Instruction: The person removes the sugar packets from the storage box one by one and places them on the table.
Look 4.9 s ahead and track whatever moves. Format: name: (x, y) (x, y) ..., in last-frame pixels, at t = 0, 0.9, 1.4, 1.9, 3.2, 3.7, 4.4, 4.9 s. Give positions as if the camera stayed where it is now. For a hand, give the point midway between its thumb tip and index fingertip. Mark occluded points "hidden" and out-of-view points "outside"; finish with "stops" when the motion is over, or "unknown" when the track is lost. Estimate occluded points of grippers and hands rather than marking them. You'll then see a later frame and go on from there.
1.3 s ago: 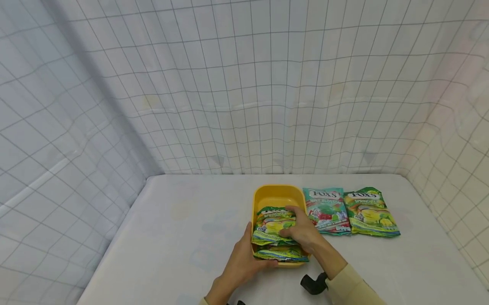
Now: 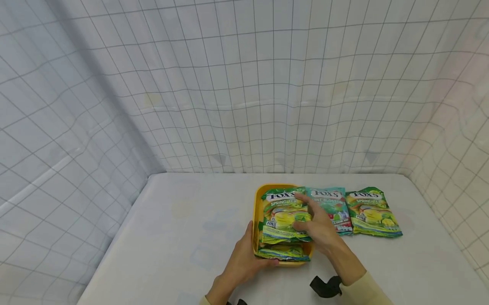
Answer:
green Fox's candy packet: (284, 216) (308, 212) (320, 213) (336, 218) (337, 241) (335, 249) (333, 253) (333, 253)
right hand: (286, 208) (310, 207) (321, 209) (338, 213) (338, 234) (335, 243) stops

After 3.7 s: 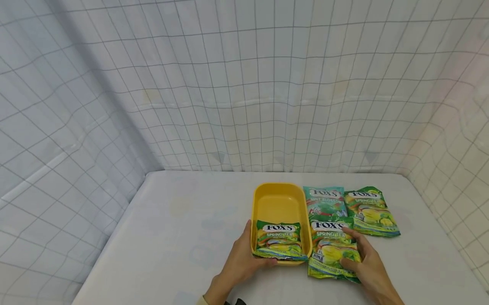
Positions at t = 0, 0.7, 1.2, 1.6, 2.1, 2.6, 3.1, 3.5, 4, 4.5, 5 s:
right hand: (333, 243) (332, 247) (332, 246) (337, 242) (339, 234) (328, 224) (319, 217) (309, 214) (300, 210) (287, 210) (277, 213)

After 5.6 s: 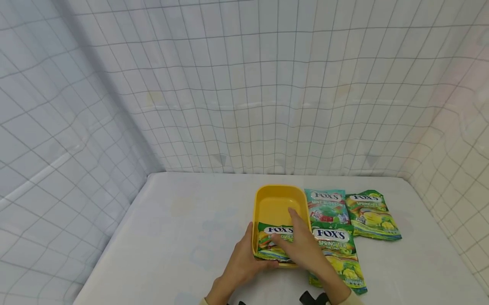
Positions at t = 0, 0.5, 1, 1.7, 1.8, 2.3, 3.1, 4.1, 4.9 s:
green Fox's candy packet: (277, 242) (276, 242) (276, 238) (277, 235) (277, 235) (278, 237) (279, 233) (299, 227) (331, 228)
right hand: (273, 220) (271, 220) (278, 222) (280, 224) (279, 225) (276, 228) (280, 223) (299, 216) (331, 218)

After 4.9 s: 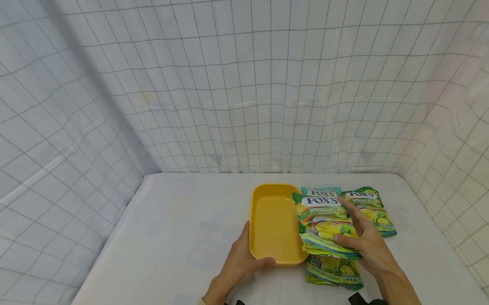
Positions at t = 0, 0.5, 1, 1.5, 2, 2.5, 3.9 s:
green Fox's candy packet: (327, 225) (349, 228) (364, 234) (379, 239) (392, 242) (387, 250) (383, 258)
right hand: (328, 216) (349, 215) (369, 217) (383, 222) (395, 226) (389, 233) (382, 234)

